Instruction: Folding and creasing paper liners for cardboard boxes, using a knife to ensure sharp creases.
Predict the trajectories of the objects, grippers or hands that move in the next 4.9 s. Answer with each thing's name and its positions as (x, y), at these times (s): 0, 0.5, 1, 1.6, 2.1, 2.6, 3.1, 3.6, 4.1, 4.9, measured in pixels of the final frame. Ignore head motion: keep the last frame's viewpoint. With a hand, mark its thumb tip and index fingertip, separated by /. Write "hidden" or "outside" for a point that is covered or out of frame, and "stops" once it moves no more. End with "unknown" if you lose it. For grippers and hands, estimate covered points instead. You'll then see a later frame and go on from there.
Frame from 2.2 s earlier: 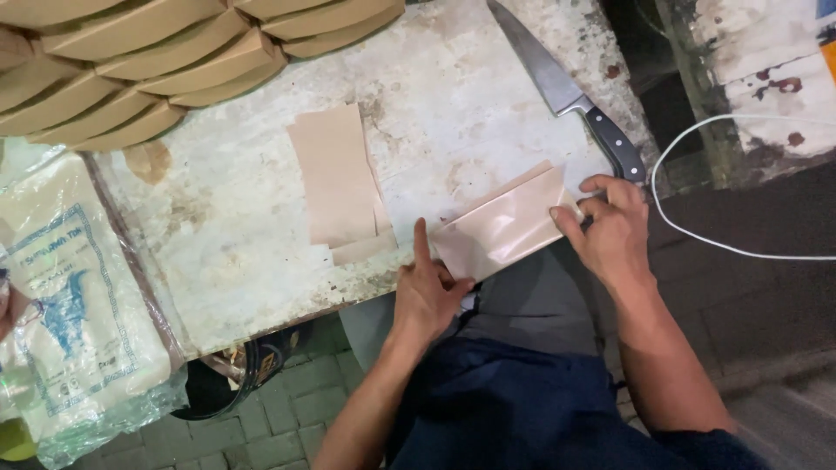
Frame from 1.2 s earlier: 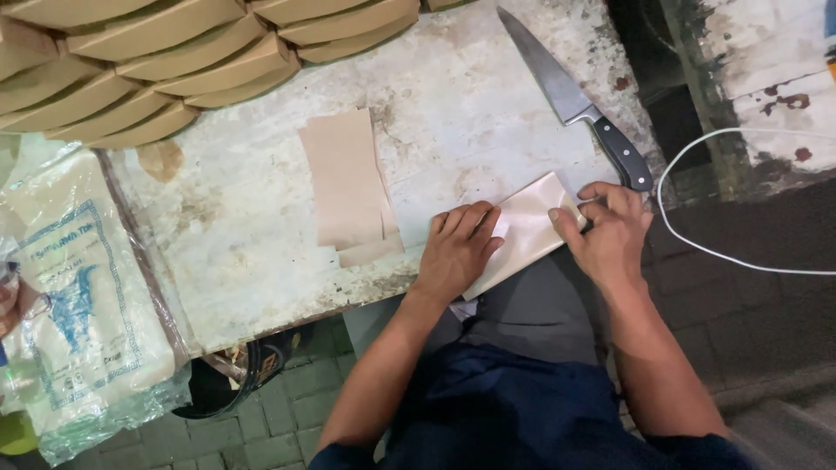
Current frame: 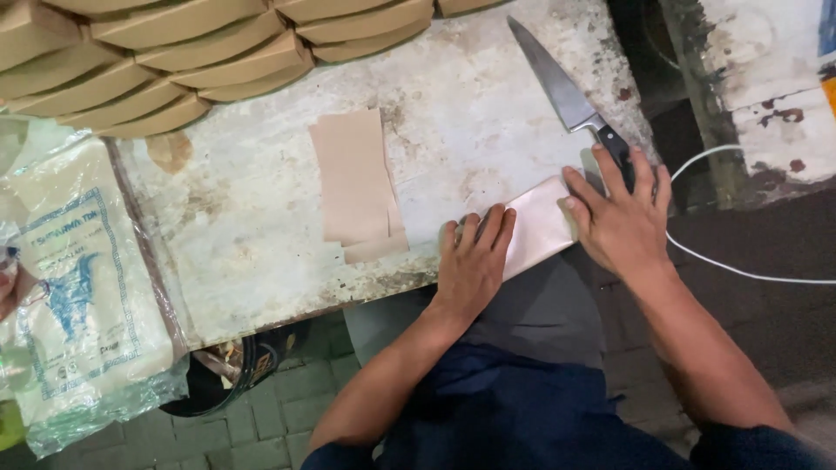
tan glossy paper liner: (525, 230) (508, 239) (500, 247) (486, 231) (490, 190) (489, 188) (487, 190) (489, 194) (487, 195) (479, 191)
left hand: (500, 242)/(511, 212) (494, 259)/(495, 224) (461, 298)/(451, 256) (458, 264)/(472, 246) (460, 265)/(472, 226) (487, 271)/(484, 228) (487, 285)/(485, 231) (510, 283)/(509, 218) (467, 304)/(465, 253) (499, 307)/(469, 260)
right hand: (569, 203)/(568, 176) (517, 239)/(516, 196) (520, 238)/(516, 199) (519, 227)/(520, 176) (490, 261)/(484, 223) (492, 264)/(483, 221) (563, 213)/(554, 186) (516, 247)/(518, 205) (529, 232)/(517, 208) (595, 189)/(631, 140)

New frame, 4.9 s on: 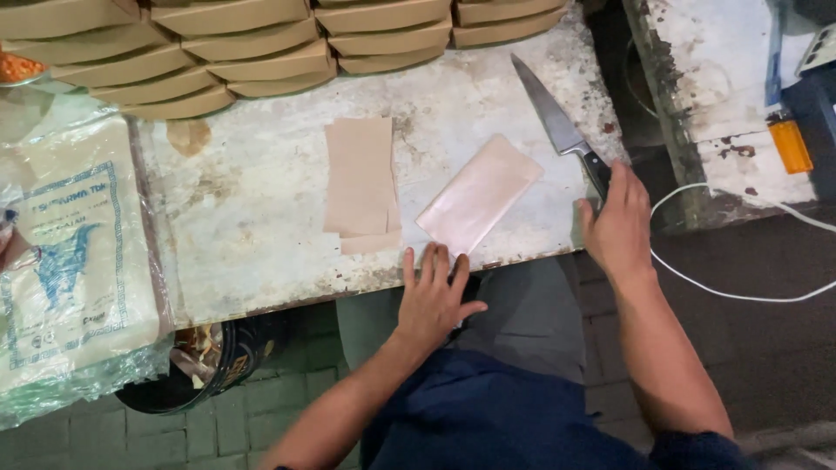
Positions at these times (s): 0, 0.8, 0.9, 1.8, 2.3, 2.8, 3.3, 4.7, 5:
black-handled chef's knife: (572, 140) (591, 333) (588, 348) (562, 339) (510, 289) (479, 277) (506, 281) (519, 290) (522, 284)
tan glossy paper liner: (479, 195) (487, 191) (489, 189) (494, 188) (485, 190) (488, 199) (489, 194) (500, 205) (505, 214)
left hand: (489, 305)/(464, 258) (482, 253)/(477, 228) (492, 248)/(482, 233) (516, 232)/(502, 204) (534, 224)/(512, 177) (539, 214)/(518, 167) (541, 217)/(518, 165) (551, 246)/(541, 176) (545, 220)/(538, 167)
right hand: (582, 204)/(615, 161) (605, 385)/(605, 358) (604, 400)/(602, 374) (579, 389)/(575, 362) (504, 332)/(506, 317) (465, 296)/(471, 300) (493, 306)/(490, 310) (499, 316)/(502, 326) (496, 307)/(501, 322)

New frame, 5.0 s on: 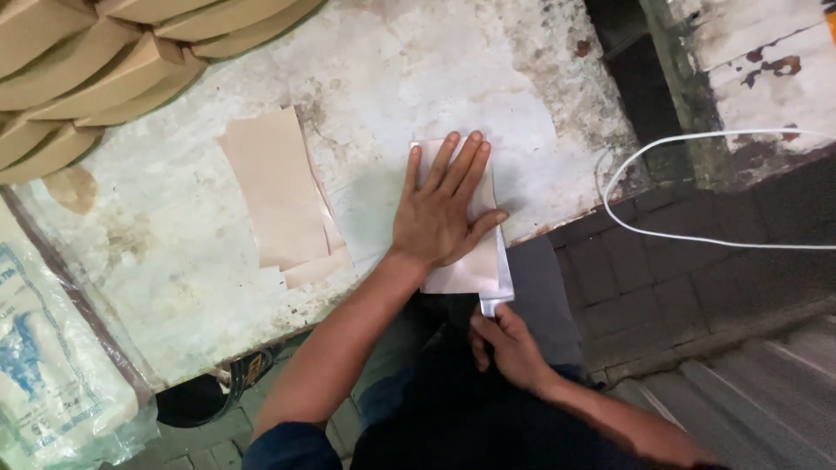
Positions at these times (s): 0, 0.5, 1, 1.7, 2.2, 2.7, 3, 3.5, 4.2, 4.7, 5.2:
black-handled chef's knife: (499, 281) (501, 261) (564, 271) (571, 324) (581, 333) (595, 349) (597, 364) (580, 346) (519, 283) (524, 272) (539, 301)
tan glossy paper liner: (457, 217) (455, 213) (456, 221) (434, 210) (430, 203) (454, 199) (452, 194) (458, 195) (468, 190) (467, 189) (478, 208)
left hand: (508, 213)/(488, 145) (508, 218)/(485, 144) (504, 222)/(472, 147) (492, 235)/(443, 176) (442, 208)/(443, 150) (485, 240)/(490, 170) (493, 199)/(461, 135) (503, 212)/(478, 143) (517, 211)/(505, 149) (521, 211)/(504, 146) (524, 196)/(511, 130)
right hand: (472, 317)/(479, 331) (479, 304)/(486, 318) (535, 311)/(536, 318) (537, 338)/(541, 340) (564, 342)/(568, 359) (588, 362)/(596, 390) (595, 378)/(604, 404) (578, 368)/(591, 395) (508, 314)/(506, 333) (509, 296)/(503, 322) (521, 327)/(523, 358)

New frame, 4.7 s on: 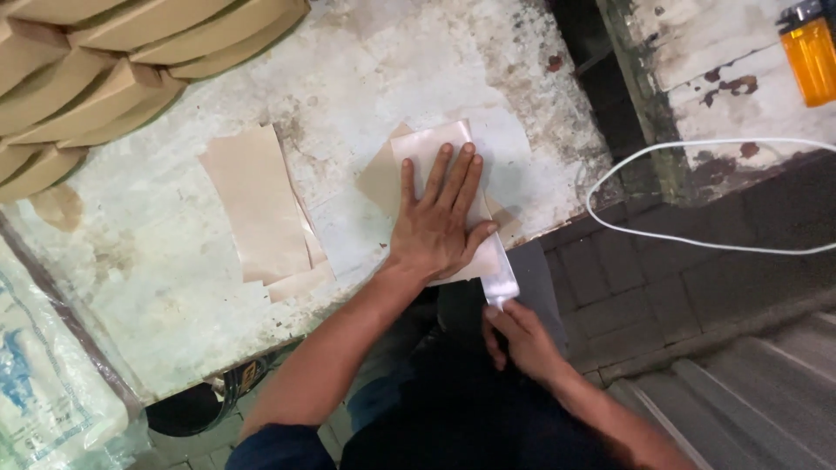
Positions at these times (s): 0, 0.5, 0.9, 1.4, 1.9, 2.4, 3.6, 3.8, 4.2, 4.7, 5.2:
black-handled chef's knife: (499, 282) (514, 306) (501, 266) (504, 258) (572, 236) (518, 127) (505, 179) stops
tan glossy paper liner: (444, 200) (454, 216) (455, 212) (457, 211) (456, 221) (448, 209) (290, 361) (315, 355) (332, 360) (317, 330) (348, 271)
left hand: (497, 221)/(479, 157) (499, 206)/(483, 143) (501, 203)/(482, 138) (503, 208)/(484, 139) (470, 201)/(454, 155) (448, 283)/(448, 272) (155, 432)/(153, 422) (235, 402)/(236, 395) (271, 404)/(278, 397) (194, 370)/(192, 366) (226, 337)/(218, 329)
right hand: (489, 303)/(484, 329) (501, 334)/(504, 364) (482, 292)/(477, 309) (487, 283)/(481, 301) (567, 305)/(576, 257) (539, 199)/(544, 143) (522, 238)/(531, 233) (455, 356)/(441, 287) (355, 368)/(330, 343) (428, 274)/(430, 269) (357, 321)/(359, 329)

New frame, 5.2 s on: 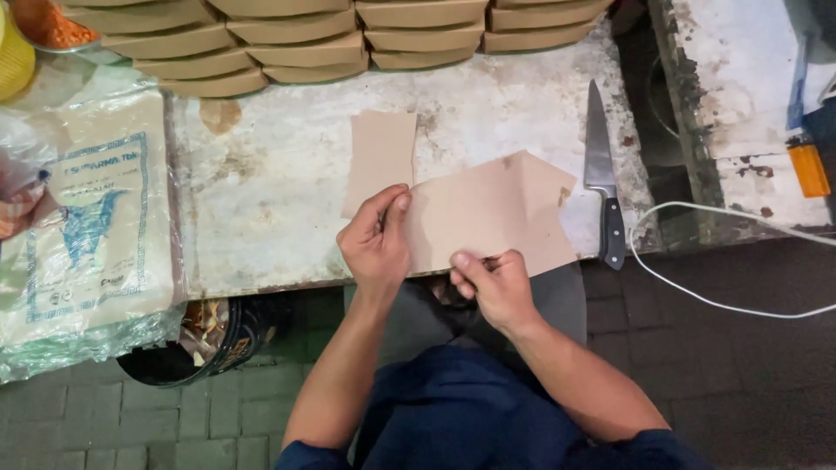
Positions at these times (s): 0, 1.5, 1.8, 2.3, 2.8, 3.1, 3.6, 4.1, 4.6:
tan glossy paper liner: (465, 215) (388, 180) stops
tan glossy paper liner: (546, 185) (537, 235) (517, 248) (507, 253) (502, 246) (491, 244) (494, 252) (493, 259) (469, 237)
left hand: (402, 196)/(402, 187) (503, 275)/(487, 187) (499, 256)/(491, 255) (481, 246)/(481, 241) (469, 252)/(463, 245) (459, 249)/(454, 241) (465, 259)/(460, 253) (470, 260)/(464, 257) (449, 243)/(444, 238)
right hand: (458, 255)/(455, 263) (579, 241)/(583, 226) (585, 220)/(580, 213) (515, 254)/(513, 259) (512, 252)/(514, 261) (564, 232)/(552, 238) (521, 228)/(526, 240) (518, 244)/(522, 256) (532, 247)/(515, 245)

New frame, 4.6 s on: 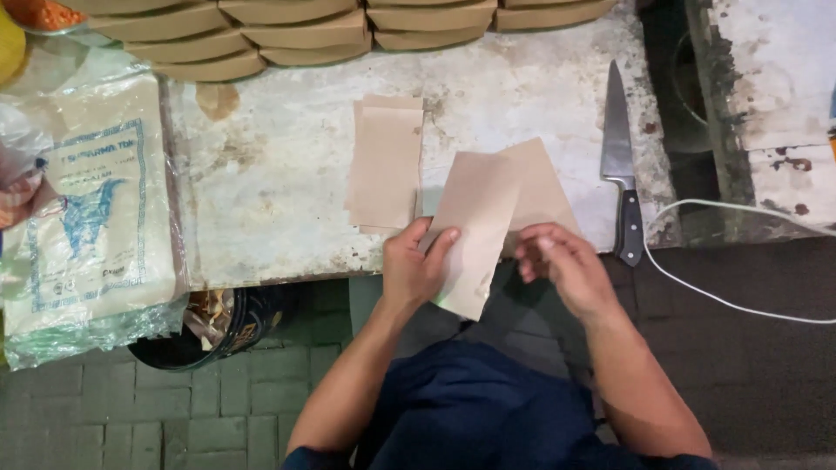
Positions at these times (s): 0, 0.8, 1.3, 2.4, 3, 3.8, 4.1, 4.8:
tan glossy paper liner: (473, 232) (456, 207) (377, 162) (386, 155) (386, 155) (386, 155) (386, 155) hidden
tan glossy paper liner: (538, 196) (538, 196) (538, 196) (559, 255) (536, 295) (522, 292) (402, 245) (366, 138)
left hand: (452, 234)/(447, 229) (435, 207)/(429, 199) (367, 170)/(361, 167) (499, 289)/(488, 198) (523, 292)/(522, 291) (530, 275)/(527, 274) (389, 202)/(392, 211) (427, 199)/(410, 154)
right hand: (541, 237)/(523, 234) (484, 277)/(476, 277) (550, 302)/(551, 299) (593, 261)/(595, 250) (588, 270)/(578, 273) (555, 268)/(552, 264) (595, 269)/(610, 237) (552, 328)/(555, 293)

